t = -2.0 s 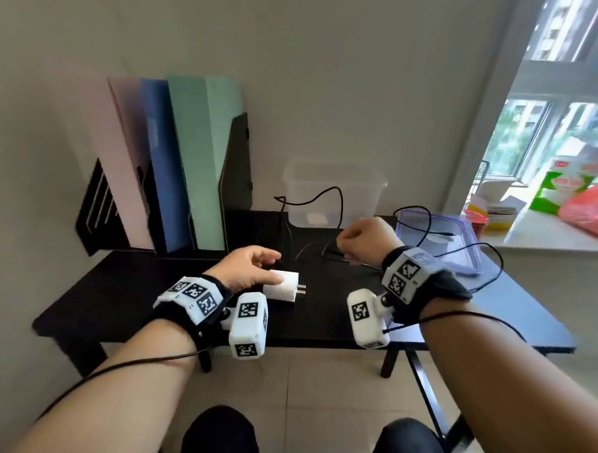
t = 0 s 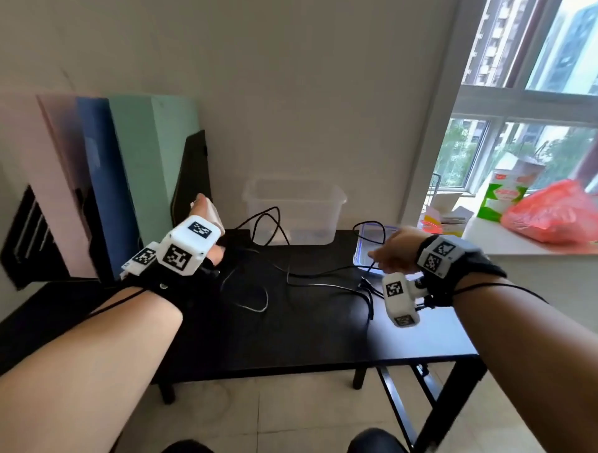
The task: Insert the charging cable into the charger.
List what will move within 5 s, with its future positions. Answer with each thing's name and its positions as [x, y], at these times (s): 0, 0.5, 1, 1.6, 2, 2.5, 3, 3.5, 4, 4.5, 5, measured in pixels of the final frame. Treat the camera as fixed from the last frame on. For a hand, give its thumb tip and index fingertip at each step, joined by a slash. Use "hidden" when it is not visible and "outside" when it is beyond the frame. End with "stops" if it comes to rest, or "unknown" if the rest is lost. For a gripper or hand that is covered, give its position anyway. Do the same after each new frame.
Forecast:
white charger plug: hidden [226, 189] [282, 229] [262, 228] [256, 221] [257, 224] [257, 225] [257, 224] [259, 223] [237, 188] [176, 162]
black charging cable: [304, 276] [308, 294] [314, 271] [364, 261] [358, 254] [359, 256] [358, 258] [357, 256] [357, 255] [283, 245] [279, 235]
right hand: [370, 259]/[381, 259] [365, 286]/[372, 285] [345, 219]/[345, 219] [283, 212]/[284, 217] [275, 219]/[277, 221] [271, 225]/[272, 224] [274, 227]/[276, 227] [276, 225]/[278, 226] [273, 225]/[277, 226] [275, 217]/[281, 206] [318, 214]/[322, 229]

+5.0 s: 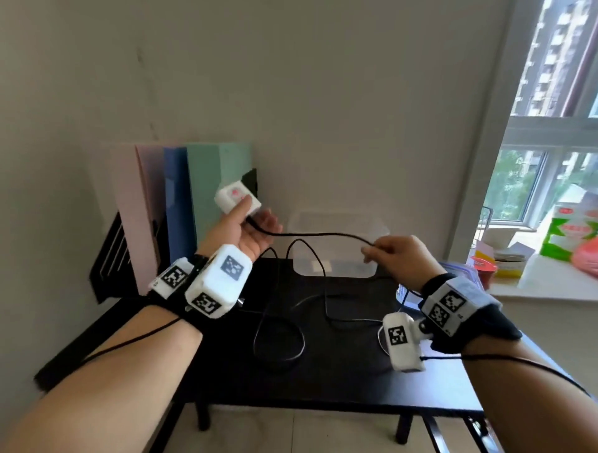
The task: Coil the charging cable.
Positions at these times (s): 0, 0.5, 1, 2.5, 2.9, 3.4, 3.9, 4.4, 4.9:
white charger plug: [236, 199] [261, 282] [285, 291] hidden [286, 281] [257, 263] [260, 280] [276, 281] [269, 279]
black charging cable: [322, 266] [278, 202] [293, 196] [316, 244] [326, 220] [289, 203] [294, 218] [298, 245] [308, 221]
left hand: [252, 197]/[258, 207] [246, 259]/[269, 279] [280, 226]/[288, 248] [298, 203]/[303, 224] [295, 198]/[296, 217] [248, 175]/[254, 193] [265, 205]/[273, 212] [278, 200]/[285, 209] [305, 209]/[311, 225]
right hand: [362, 247]/[366, 262] [291, 175]/[294, 194] [310, 161]/[312, 181] [306, 230]/[304, 190] [324, 236]/[327, 240] [355, 271]/[352, 271] [353, 208]/[341, 201] [318, 237]/[307, 240] [307, 228]/[304, 202]

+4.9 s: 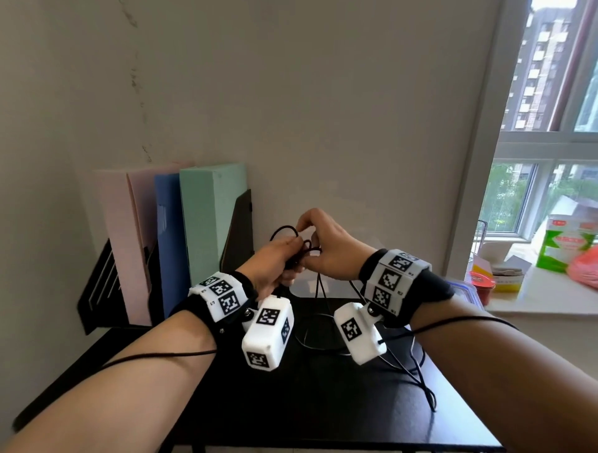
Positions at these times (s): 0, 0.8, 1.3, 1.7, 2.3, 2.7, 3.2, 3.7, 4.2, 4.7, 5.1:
white charger plug: [265, 309] [253, 307] [263, 315] [244, 305] [266, 304] [273, 314] [284, 328] [281, 313] [283, 298] [239, 292] [252, 301]
black charging cable: [304, 248] [319, 210] [316, 189] [288, 211] [298, 226] [289, 239] [306, 257] [304, 258] [302, 244] [257, 232] [278, 253]
left hand: [300, 235]/[306, 252] [248, 212]/[254, 233] [261, 216]/[260, 239] [236, 211]/[234, 231] [261, 222]/[268, 225] [281, 238]/[289, 246] [301, 234]/[301, 260] [284, 225]/[291, 238] [270, 211]/[273, 226] [218, 208]/[224, 218] [257, 217]/[266, 232]
right hand: [303, 255]/[299, 229] [374, 223]/[372, 226] [386, 207]/[379, 219] [361, 251]/[361, 266] [322, 307]/[318, 303] [288, 285]/[284, 293] [303, 276]/[292, 247] [310, 235]/[310, 235] [314, 268]/[313, 268] [362, 262]/[353, 271] [302, 255]/[303, 259]

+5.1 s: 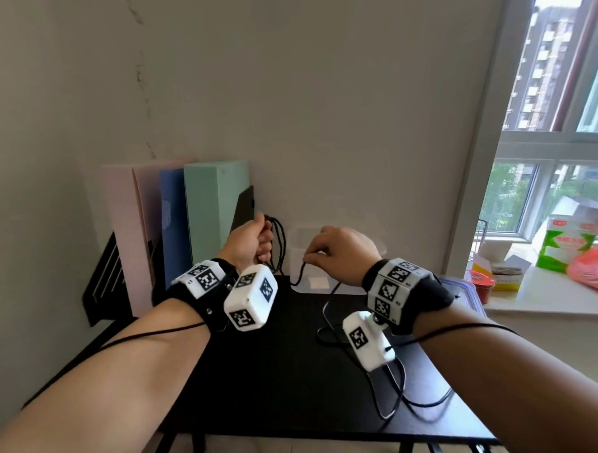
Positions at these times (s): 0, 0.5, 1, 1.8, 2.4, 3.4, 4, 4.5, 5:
white charger plug: [254, 294] [273, 306] [294, 321] [254, 294] hidden [280, 288] [291, 308] [296, 302] [266, 274]
black charging cable: [280, 248] [313, 266] [323, 272] [282, 240] [267, 245] [294, 235] [317, 251] [316, 249] [280, 219]
left hand: [260, 212]/[268, 227] [296, 215]/[305, 254] [305, 229]/[307, 249] [255, 202]/[260, 219] [242, 212]/[245, 227] [276, 207]/[286, 215] [305, 215]/[310, 234] [307, 211]/[298, 227] [252, 190]/[259, 200]
right hand: [304, 250]/[304, 253] [298, 237]/[309, 223] [313, 243]/[316, 256] [330, 295]/[329, 286] [339, 236]/[343, 221] [301, 260]/[302, 260] [307, 236]/[309, 219] [317, 242]/[313, 239] [335, 299]/[339, 299]

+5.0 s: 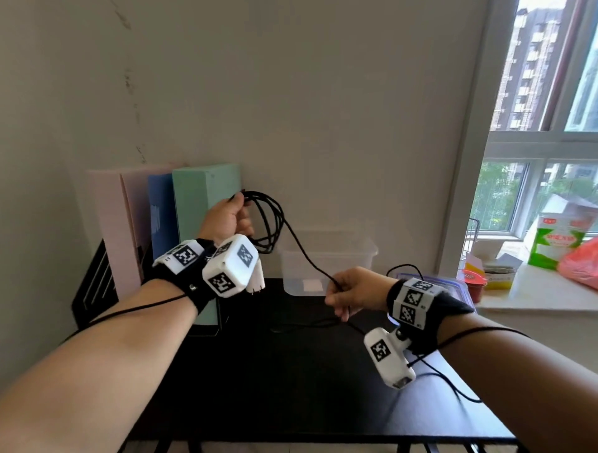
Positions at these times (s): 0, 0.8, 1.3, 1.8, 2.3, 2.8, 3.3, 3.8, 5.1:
white charger plug: [256, 278] hidden hidden hidden hidden [232, 312] [271, 306] [269, 299] [280, 314]
black charging cable: [269, 222] [274, 249] [289, 257] [306, 268] [259, 249] [247, 240] [282, 248] [280, 243] [306, 259]
left hand: [241, 194]/[248, 203] [262, 233]/[248, 241] [290, 236]/[298, 240] [311, 251]/[306, 256] [247, 230]/[247, 238] [229, 227]/[235, 236] [261, 219]/[262, 231] [256, 214]/[257, 224] [292, 225]/[292, 240]
right hand: [326, 302]/[329, 302] [341, 264]/[341, 268] [294, 269]/[292, 266] [312, 273]/[319, 246] [388, 265]/[386, 267] [405, 282]/[402, 285] [313, 303]/[325, 280] [321, 297]/[312, 289] [314, 259]/[307, 258]

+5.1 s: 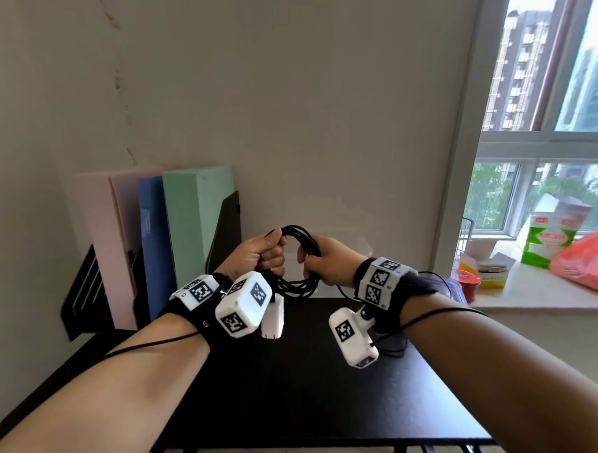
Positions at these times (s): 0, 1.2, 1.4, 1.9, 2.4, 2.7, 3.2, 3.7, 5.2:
white charger plug: [273, 318] [245, 290] [255, 289] [234, 296] [241, 310] [253, 316] [276, 326] [271, 334] [254, 299]
black charging cable: [299, 262] [255, 234] [263, 233] [250, 233] [253, 253] [269, 258] [295, 275] [306, 276] [263, 244]
left hand: [284, 228]/[285, 242] [224, 204]/[231, 217] [233, 202]/[239, 215] [219, 202]/[226, 218] [229, 231]/[228, 240] [257, 240]/[259, 247] [290, 249]/[294, 258] [297, 237]/[293, 261] [245, 219]/[244, 227]
right hand: [307, 262]/[301, 260] [309, 311]/[326, 266] [304, 298]/[309, 261] [351, 279]/[351, 288] [354, 287]/[365, 288] [301, 298]/[302, 294] [292, 249]/[299, 249] [289, 251]/[302, 249] [328, 284]/[317, 286]

